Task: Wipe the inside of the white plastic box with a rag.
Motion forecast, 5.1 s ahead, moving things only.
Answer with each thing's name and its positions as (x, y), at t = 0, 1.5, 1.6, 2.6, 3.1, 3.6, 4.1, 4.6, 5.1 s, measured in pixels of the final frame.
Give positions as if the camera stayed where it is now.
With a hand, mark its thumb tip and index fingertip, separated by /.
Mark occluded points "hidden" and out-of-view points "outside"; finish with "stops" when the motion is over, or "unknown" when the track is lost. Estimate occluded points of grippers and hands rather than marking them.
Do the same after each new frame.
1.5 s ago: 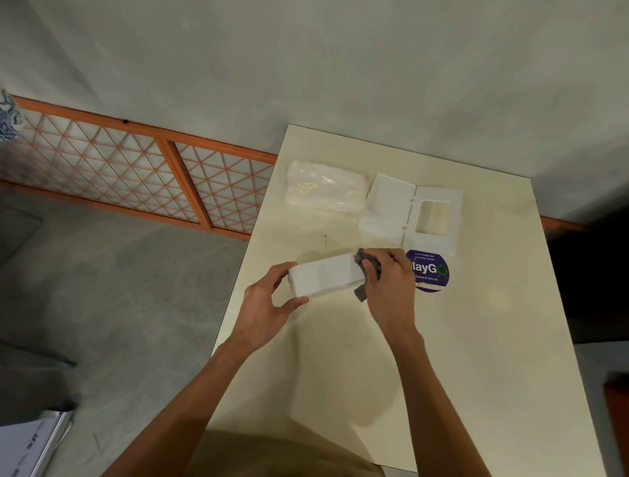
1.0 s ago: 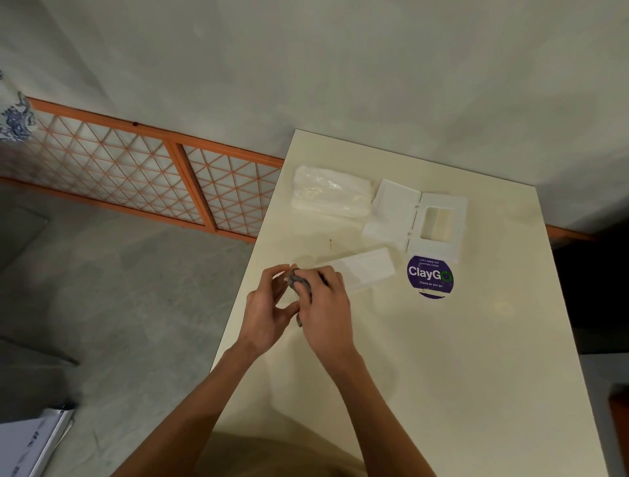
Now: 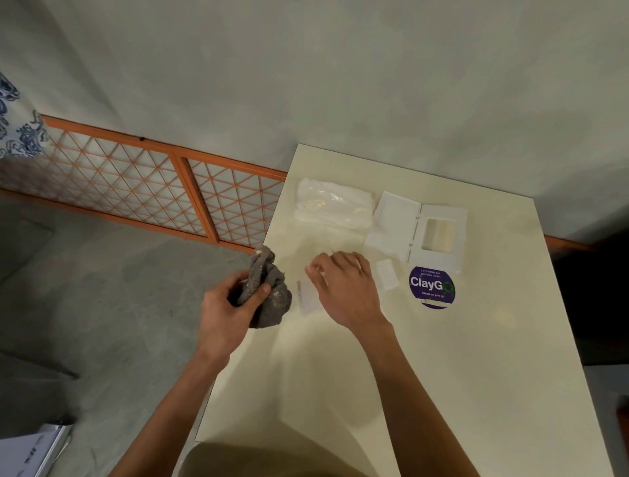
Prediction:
white plastic box: (346, 286) (305, 379) (305, 379) (305, 379) (332, 329) (355, 291) (352, 287) (350, 282) (346, 279)
dark gray rag: (265, 290) (300, 256) (304, 266) (336, 298) (363, 282) (428, 261) (393, 277) (372, 263) (350, 282)
left hand: (268, 286)/(263, 271) (299, 248)/(298, 245) (305, 260)/(303, 254) (240, 379)/(280, 392) (308, 347)/(310, 347) (319, 300)/(317, 310) (347, 317)/(320, 267) (341, 303)/(319, 268) (340, 304)/(322, 268)
right hand: (315, 266)/(319, 270) (305, 334)/(333, 300) (317, 320)/(342, 296) (341, 291)/(343, 284) (376, 272)/(377, 264) (454, 253)/(446, 241) (405, 265)/(414, 252) (363, 268)/(362, 253) (341, 287)/(337, 275)

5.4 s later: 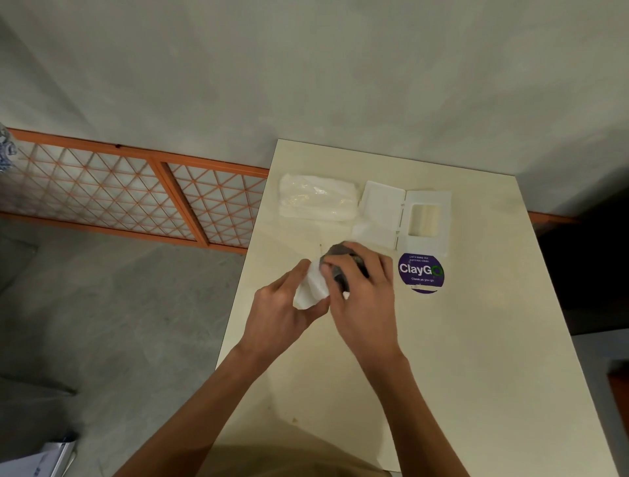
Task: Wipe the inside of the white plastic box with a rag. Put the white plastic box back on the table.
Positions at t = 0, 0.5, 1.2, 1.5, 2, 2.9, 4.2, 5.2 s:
white plastic box: (320, 275) (331, 267) (326, 262) (329, 268) (331, 268) (327, 243) (311, 264) (311, 252)
dark gray rag: (341, 265) (362, 250) (336, 271) (360, 254) (366, 249) (410, 264) (350, 243) (329, 300)
left hand: (327, 296)/(304, 261) (333, 295)/(309, 260) (325, 292)/(312, 255) (337, 292)/(315, 255) (336, 296)/(315, 259) (320, 288)/(305, 255) (311, 310)/(303, 275) (289, 298)/(300, 277)
right hand: (330, 272)/(328, 263) (365, 253)/(358, 243) (316, 278)/(321, 271) (346, 254)/(345, 251) (359, 251)/(353, 244) (406, 254)/(416, 244) (347, 239)/(350, 222) (366, 230)/(360, 226)

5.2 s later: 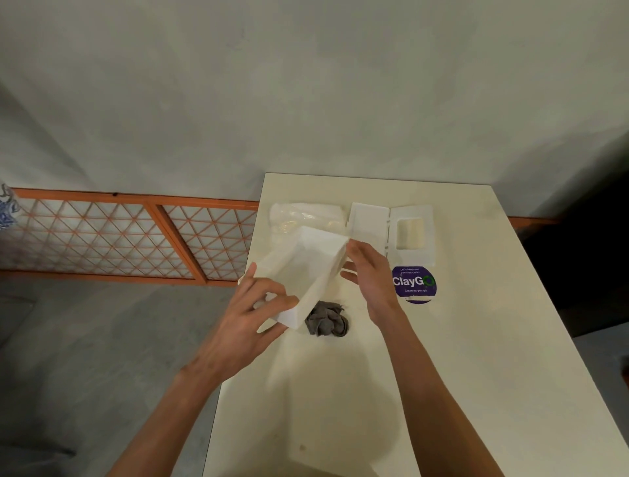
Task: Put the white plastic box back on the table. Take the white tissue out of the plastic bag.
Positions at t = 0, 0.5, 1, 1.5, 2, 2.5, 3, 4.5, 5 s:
white plastic box: (302, 272) (356, 263) (435, 291) (443, 302) (452, 301) stops
clear plastic tissue bag: (307, 216) (307, 216) (307, 216) (307, 216) (307, 216) (307, 216) (307, 220) (450, 351) (444, 370)
left hand: (284, 317)/(291, 295) (313, 297)/(339, 268) (422, 319)/(408, 287) (428, 328)/(421, 298) (415, 310)/(402, 288) (306, 221)/(298, 216) (275, 210)/(275, 227) (402, 334)/(386, 343) (418, 379)/(417, 362)
right hand: (351, 246)/(346, 243) (417, 268)/(416, 274) (496, 311)/(494, 300) (510, 321)/(500, 310) (510, 294)/(510, 282) (382, 218)/(381, 215) (340, 213)/(346, 226) (501, 345)/(503, 328) (487, 382)/(487, 378)

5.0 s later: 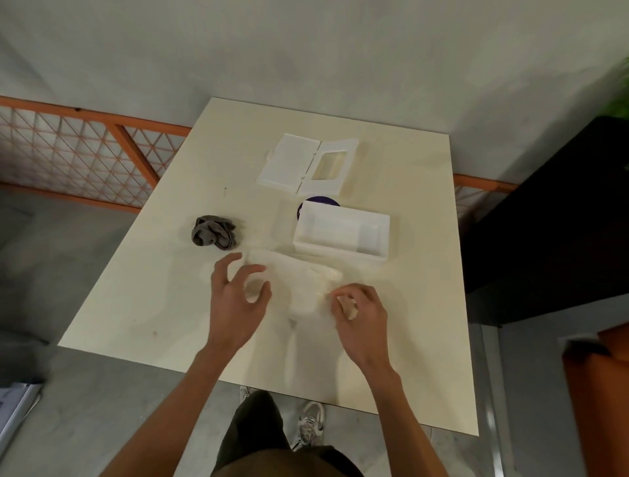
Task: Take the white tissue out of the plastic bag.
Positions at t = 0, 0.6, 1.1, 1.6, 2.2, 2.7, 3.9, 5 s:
left hand: (265, 287)/(264, 270) (307, 291)/(291, 267) (305, 292)/(290, 267) (305, 293)/(292, 268) (291, 288)/(295, 264) (342, 302)/(326, 287) (313, 287)/(331, 267) (310, 288)/(319, 265)
right hand: (337, 302)/(334, 296) (321, 280)/(313, 278) (324, 284)/(319, 275) (327, 287)/(328, 287) (363, 320)/(359, 310) (347, 290)/(330, 275) (335, 282)/(339, 273) (345, 287)/(356, 279)

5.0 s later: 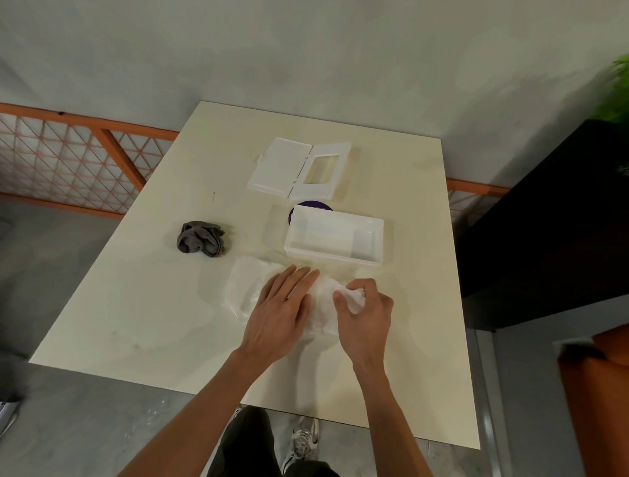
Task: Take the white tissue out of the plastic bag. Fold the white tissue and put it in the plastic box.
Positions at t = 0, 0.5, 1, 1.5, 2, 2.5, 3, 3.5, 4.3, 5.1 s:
clear plastic tissue bag: (278, 295) (279, 298) (281, 301) (290, 300) (290, 300) (290, 300) (290, 300) (290, 300) (290, 300) (284, 296)
white tissue stack: (336, 301) (339, 305) (369, 300) (365, 233) (344, 226) (335, 233) (333, 236) stops
left hand: (303, 295)/(312, 271) (303, 300)/(309, 275) (305, 303)/(305, 279) (317, 211)/(327, 209) (301, 205)/(314, 190) (297, 212)/(311, 203) (298, 222)/(313, 214) (291, 230)/(306, 216) (322, 227)/(318, 220) (315, 277)/(314, 283)
right hand: (339, 293)/(350, 286) (335, 301)/(352, 310) (399, 300)/(418, 265) (393, 232)/(428, 179) (378, 226)/(384, 190) (371, 228)/(357, 212) (374, 236)/(354, 217) (379, 244)/(363, 223) (363, 238)/(362, 228) (352, 295)/(352, 287)

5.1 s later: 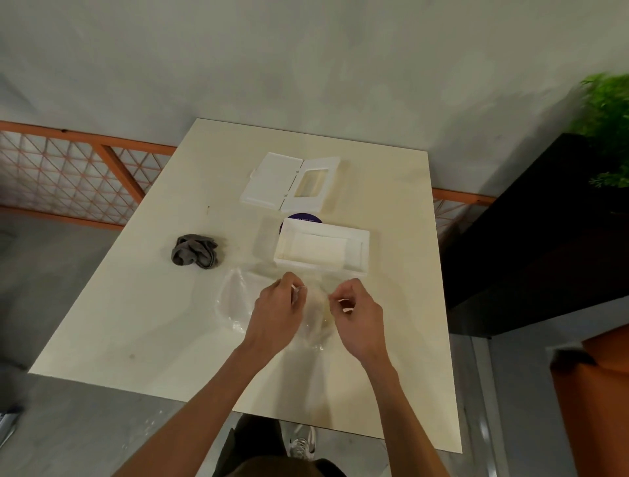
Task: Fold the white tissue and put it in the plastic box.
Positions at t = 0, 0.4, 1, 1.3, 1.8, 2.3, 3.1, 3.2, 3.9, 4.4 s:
white tissue stack: hidden hidden (312, 299) (314, 304) (339, 305) (359, 232) (320, 235) (319, 240) (321, 245) (321, 246)
left hand: (301, 288)/(300, 293) (307, 280)/(300, 289) (304, 287)/(296, 292) (301, 289)/(296, 292) (309, 302)/(303, 289) (327, 221)/(320, 213) (293, 218)/(300, 206) (290, 218)/(300, 212) (292, 229)/(309, 222) (304, 235)/(310, 221)
right hand: (337, 305)/(336, 297) (311, 306)/(314, 291) (315, 305)/(317, 291) (318, 304)/(318, 299) (361, 303)/(361, 287) (388, 234)/(390, 198) (357, 231)/(345, 217) (357, 234)/(345, 222) (362, 250)/(343, 231) (362, 250)/(348, 231)

